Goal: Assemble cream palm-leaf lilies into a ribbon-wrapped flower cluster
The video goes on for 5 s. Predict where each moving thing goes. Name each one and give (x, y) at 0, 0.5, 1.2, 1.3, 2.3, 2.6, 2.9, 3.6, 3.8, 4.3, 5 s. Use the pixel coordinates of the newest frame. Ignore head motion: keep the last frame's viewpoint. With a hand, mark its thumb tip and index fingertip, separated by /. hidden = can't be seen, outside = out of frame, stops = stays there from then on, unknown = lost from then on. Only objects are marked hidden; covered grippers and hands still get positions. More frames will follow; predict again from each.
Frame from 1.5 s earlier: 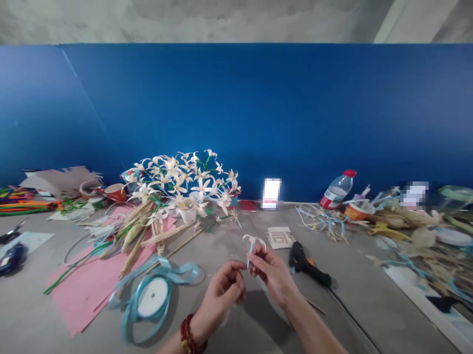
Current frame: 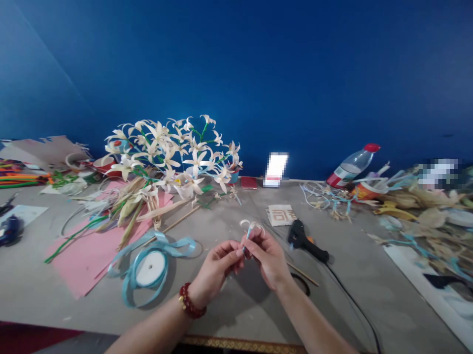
cream lily with blue-wrapped stem: (248, 234) (247, 234) (248, 231) (248, 231) (234, 225) (234, 227) (237, 226) (245, 225) (240, 222) stops
black hot glue gun: (305, 241) (305, 241) (305, 241) (305, 241) (303, 240) (301, 239) (303, 239) (292, 252) (269, 250) (269, 258) (268, 259)
left hand: (244, 250)/(244, 253) (244, 250)/(245, 259) (246, 249)/(248, 257) (246, 249)/(247, 256) (232, 240)/(231, 247) (232, 243)/(230, 250) (235, 242)/(231, 249) (243, 241)/(242, 250) (236, 239)/(236, 247) stops
right hand: (245, 240)/(249, 240) (246, 238)/(247, 243) (245, 243)/(249, 243) (246, 242)/(249, 243) (299, 241)/(295, 228) (313, 251)/(310, 239) (317, 253)/(314, 239) (291, 268)/(279, 257) (264, 265)/(263, 246) (263, 263)/(261, 253) (262, 264)/(260, 255)

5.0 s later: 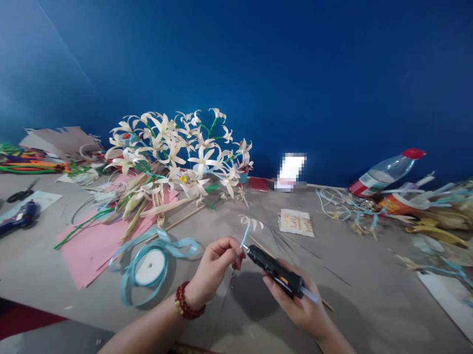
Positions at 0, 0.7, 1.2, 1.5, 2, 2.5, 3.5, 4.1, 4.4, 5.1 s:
cream lily with blue-wrapped stem: (247, 231) (248, 232) (248, 232) (248, 232) (247, 232) (248, 232) (257, 246) (261, 246) (259, 245) (261, 248)
black hot glue gun: (275, 271) (278, 269) (276, 270) (276, 269) (275, 271) (278, 268) (321, 279) (314, 250) (319, 253) (319, 253)
left hand: (243, 248)/(241, 258) (243, 249)/(241, 257) (243, 248)/(242, 257) (243, 248)/(241, 257) (242, 248)/(242, 257) (244, 249)/(242, 258) (250, 265)/(246, 275) (254, 267)/(249, 275) (251, 265)/(249, 276) (252, 265)/(250, 273)
right hand: (268, 280)/(267, 269) (268, 276)/(267, 273) (269, 276)/(269, 271) (269, 278)/(266, 271) (269, 280)/(266, 270) (271, 276)/(269, 268) (337, 297)/(327, 277) (311, 257)/(306, 247) (260, 252)/(255, 258) (262, 252)/(263, 263)

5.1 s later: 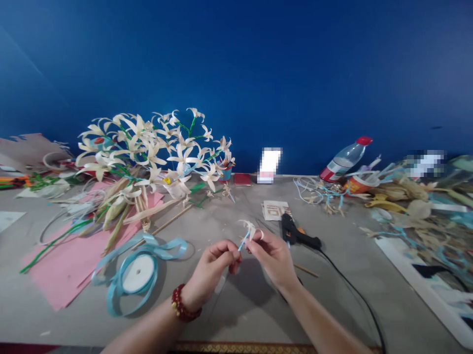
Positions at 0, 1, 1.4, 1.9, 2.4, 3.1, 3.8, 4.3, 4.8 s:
cream lily with blue-wrapped stem: (246, 236) (248, 238) (247, 237) (247, 237) (248, 231) (247, 230) (242, 230) stops
left hand: (238, 252)/(237, 260) (240, 254)/(239, 263) (240, 252)/(240, 262) (240, 252)/(240, 260) (240, 245)/(239, 255) (238, 248)/(237, 257) (232, 248)/(232, 254) stops
right hand: (247, 239)/(248, 249) (248, 241)/(251, 252) (249, 241)/(252, 251) (248, 240)/(251, 249) (248, 233)/(251, 245) (246, 237)/(247, 246) (241, 236)/(242, 246) stops

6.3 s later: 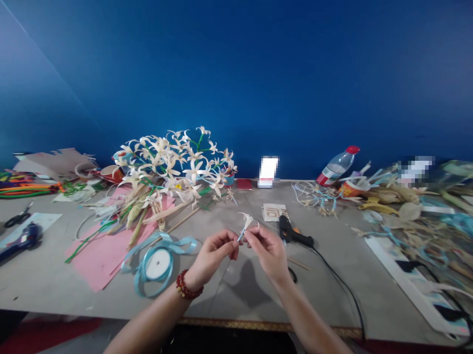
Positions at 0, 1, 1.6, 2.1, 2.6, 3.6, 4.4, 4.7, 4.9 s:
cream lily with blue-wrapped stem: (245, 226) (235, 223) (231, 228) (200, 245) (134, 255) (180, 223) (214, 219) (222, 223) (232, 226)
spool of light blue ribbon: (157, 264) (157, 264) (157, 264) (157, 264) (159, 261) (159, 274) (159, 258) stops
left hand: (238, 241)/(238, 246) (228, 237)/(227, 243) (225, 241)/(223, 247) (189, 264)/(189, 271) (134, 271)/(139, 277) (175, 239)/(177, 243) (212, 234)/(212, 239) (217, 238)/(217, 242) (223, 243)/(223, 246)
right hand: (246, 232)/(244, 238) (238, 231)/(235, 229) (235, 230)/(231, 232) (171, 243)/(173, 237) (249, 257)/(248, 259) (212, 245)/(211, 236) (235, 260)/(226, 255) (249, 261)/(240, 255) (249, 267)/(242, 251)

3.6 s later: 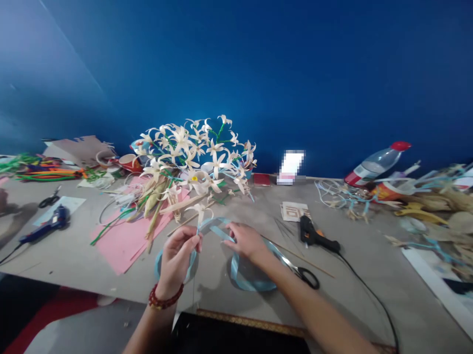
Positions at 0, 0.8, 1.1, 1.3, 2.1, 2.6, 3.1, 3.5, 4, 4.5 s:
cream lily with blue-wrapped stem: (200, 217) (236, 216) (245, 221) (256, 226) (268, 224) (272, 223) stops
spool of light blue ribbon: (176, 264) (181, 252) (181, 253) (185, 253) (187, 256) (184, 257) stops
left hand: (196, 234)/(197, 238) (234, 232)/(233, 237) (240, 238)/(240, 241) (247, 243)/(247, 246) (258, 241)/(257, 245) (263, 242)/(261, 248) stops
right hand: (228, 240)/(227, 231) (258, 261)/(250, 256) (273, 264)/(265, 257) (275, 271)/(268, 254) (282, 246)/(279, 247) (270, 243)/(271, 250) (268, 242)/(269, 249) (268, 243)/(270, 249) stops

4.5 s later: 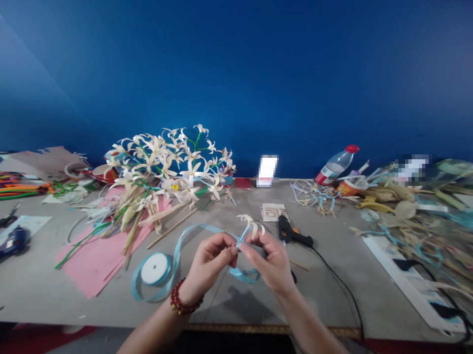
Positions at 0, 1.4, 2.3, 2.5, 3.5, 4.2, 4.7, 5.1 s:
cream lily with blue-wrapped stem: (247, 228) (237, 227) (241, 228) (237, 225) (245, 227) (246, 227) stops
left hand: (237, 246)/(235, 254) (225, 246)/(229, 248) (230, 247)/(234, 251) (230, 246)/(232, 250) (236, 246)/(238, 251) (238, 248)/(240, 253) stops
right hand: (243, 244)/(247, 249) (244, 249)/(243, 256) (245, 246)/(248, 250) (247, 249)/(244, 245) (246, 239)/(247, 241) (248, 244)/(253, 237) (249, 245)/(247, 247) (249, 245)/(250, 249)

